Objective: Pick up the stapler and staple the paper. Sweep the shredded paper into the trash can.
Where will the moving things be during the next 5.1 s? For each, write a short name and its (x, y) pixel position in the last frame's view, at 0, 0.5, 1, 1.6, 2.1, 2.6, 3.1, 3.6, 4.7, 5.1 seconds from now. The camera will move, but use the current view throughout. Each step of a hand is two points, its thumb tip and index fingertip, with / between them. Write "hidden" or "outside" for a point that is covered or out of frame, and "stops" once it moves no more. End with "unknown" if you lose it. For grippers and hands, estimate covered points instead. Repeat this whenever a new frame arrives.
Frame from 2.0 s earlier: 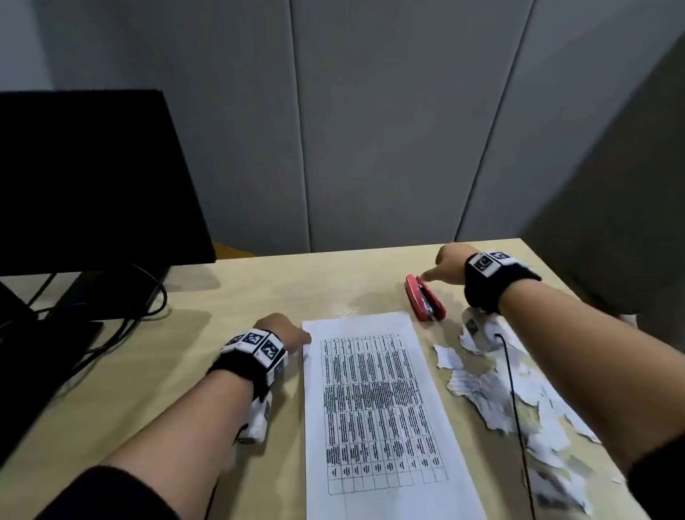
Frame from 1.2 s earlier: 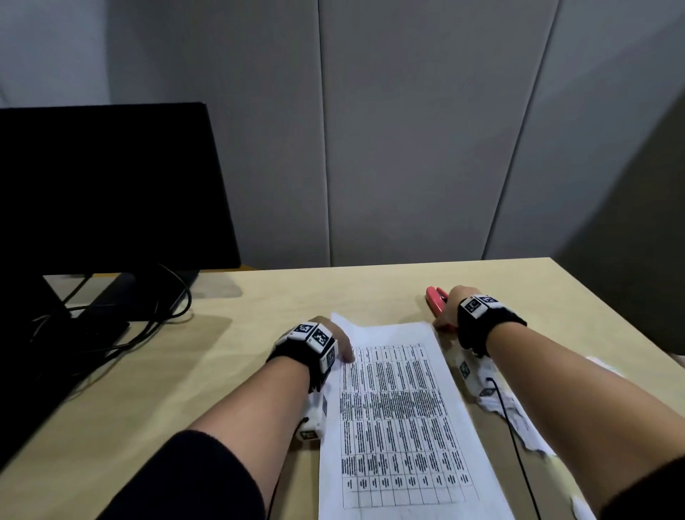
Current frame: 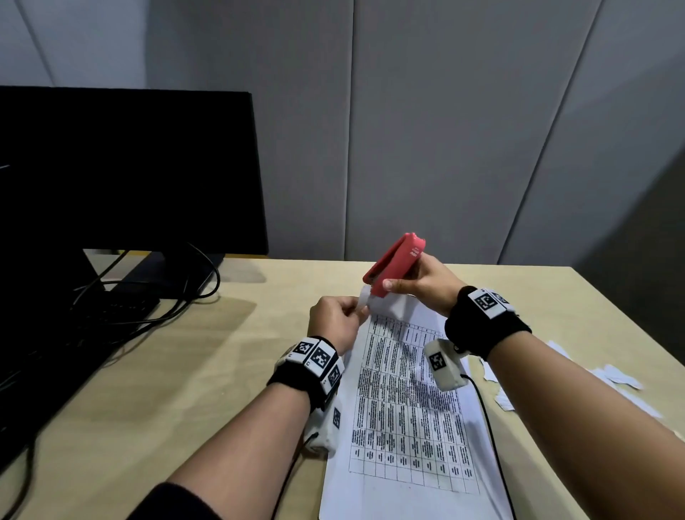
red stapler: (394, 264) (388, 268) (384, 265) (456, 291) (473, 310) stops
stack of printed paper: (412, 399) (410, 401) (407, 398) (401, 402) (391, 391) (403, 403) stops
pile of torn paper scraps: (594, 384) (594, 384) (594, 384) (594, 384) (594, 384) (594, 384) (594, 384) (594, 384) (594, 384) (674, 484)
left hand: (366, 308)/(366, 305) (365, 304)/(365, 303) (378, 296)/(368, 290) (348, 323)/(340, 319) (355, 328)/(332, 307) (516, 443)/(490, 406) outside/(502, 477) outside/(509, 462) outside outside
right hand: (376, 289)/(379, 273) (378, 292)/(377, 272) (372, 293)/(372, 273) (455, 297)/(461, 313) (414, 342)/(430, 333) (623, 462)/(620, 472) outside outside outside outside

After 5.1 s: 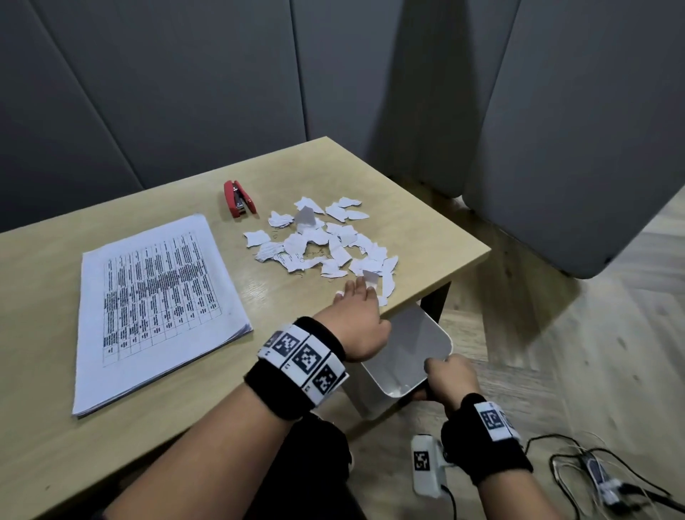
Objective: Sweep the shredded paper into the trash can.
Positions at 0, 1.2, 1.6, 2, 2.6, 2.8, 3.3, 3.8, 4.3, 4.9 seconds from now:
white trash can: (401, 359) (423, 369) (403, 365) (405, 364) (408, 359) (408, 358) (408, 370) (403, 370) (419, 375) (404, 371)
pile of torn paper scraps: (323, 244) (318, 240) (311, 235) (314, 235) (312, 229) (310, 227) (308, 235) (307, 232) stops
left hand: (380, 320)/(367, 286) (419, 331)/(411, 297) (367, 283)/(356, 264) (376, 313)/(353, 300) (398, 277)/(374, 259) (375, 259)/(362, 239) (407, 306)/(391, 279) (375, 282)/(363, 255) (417, 327)/(407, 296) (349, 320)/(341, 292)
right hand: (429, 370)/(421, 371) (449, 378)/(441, 378) (446, 380)/(441, 383) (447, 381)/(439, 382) (449, 380)/(441, 379) (450, 380)/(441, 379) (442, 386)/(434, 386) stops

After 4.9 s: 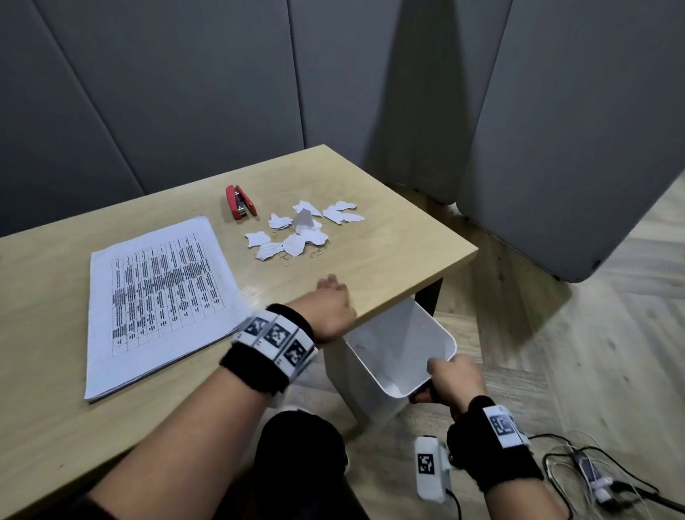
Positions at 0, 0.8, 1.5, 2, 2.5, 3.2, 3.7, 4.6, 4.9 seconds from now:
pile of torn paper scraps: (301, 229) (306, 228) (313, 230) (319, 237) (307, 228) (309, 222) (304, 221) (304, 221) (307, 214)
left hand: (344, 312)/(337, 287) (302, 263)/(292, 269) (331, 259)/(326, 254) (321, 290)/(314, 268) (376, 340)/(370, 307) (363, 278)/(359, 292) (400, 314)/(397, 305) (349, 274)/(350, 263) (267, 245)/(262, 243)

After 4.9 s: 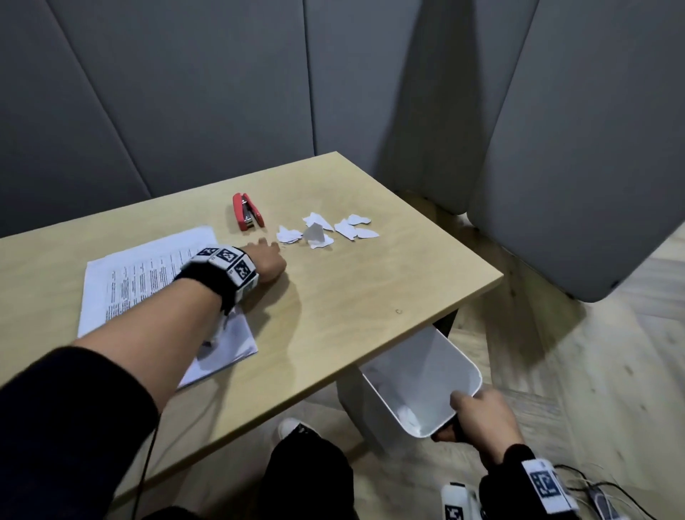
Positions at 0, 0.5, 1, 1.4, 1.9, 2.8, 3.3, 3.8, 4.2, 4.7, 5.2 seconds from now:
white trash can: (413, 387) (411, 387) (415, 388) (418, 389) (420, 389) (416, 393) (414, 394) (436, 394) (421, 388) (428, 390) (422, 393)
pile of torn paper scraps: (319, 231) (331, 235) (338, 246) (350, 250) (349, 248) (347, 239) (347, 239) (347, 239) (351, 232) (360, 238) (367, 288)
left hand: (275, 262)/(269, 258) (312, 235)/(302, 232) (346, 304)/(340, 300) (335, 259)/(331, 243) (369, 305)/(369, 288) (378, 300)/(376, 293) (388, 328)/(388, 314) (413, 395)/(415, 349) (330, 233)/(332, 226) (356, 274)/(347, 278) (369, 214)/(357, 219)
right hand: (458, 407)/(448, 407) (454, 407)/(447, 408) (458, 412)/(448, 414) (462, 414)/(453, 415) (466, 415)/(455, 417) (462, 415)/(451, 420) (459, 415)/(452, 417) (466, 420)/(458, 422) (467, 414)/(456, 421) (465, 403)/(461, 414) (456, 404)/(453, 415)

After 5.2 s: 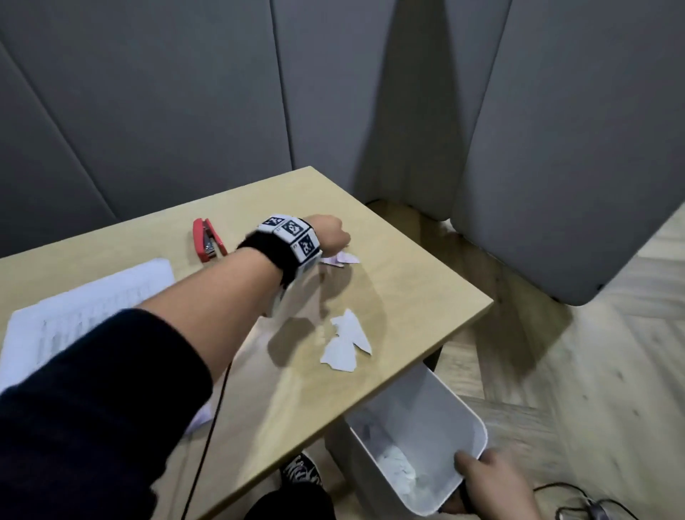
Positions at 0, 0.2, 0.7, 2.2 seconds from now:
pile of torn paper scraps: (344, 327) (347, 331) (379, 328) (429, 366)
left hand: (342, 241)/(330, 245) (355, 263)/(339, 265) (357, 340)/(340, 307) (402, 370)/(398, 339)
right hand: (451, 456)/(448, 470) (454, 453)/(458, 472) (467, 483)/(456, 495) (469, 480)/(460, 487)

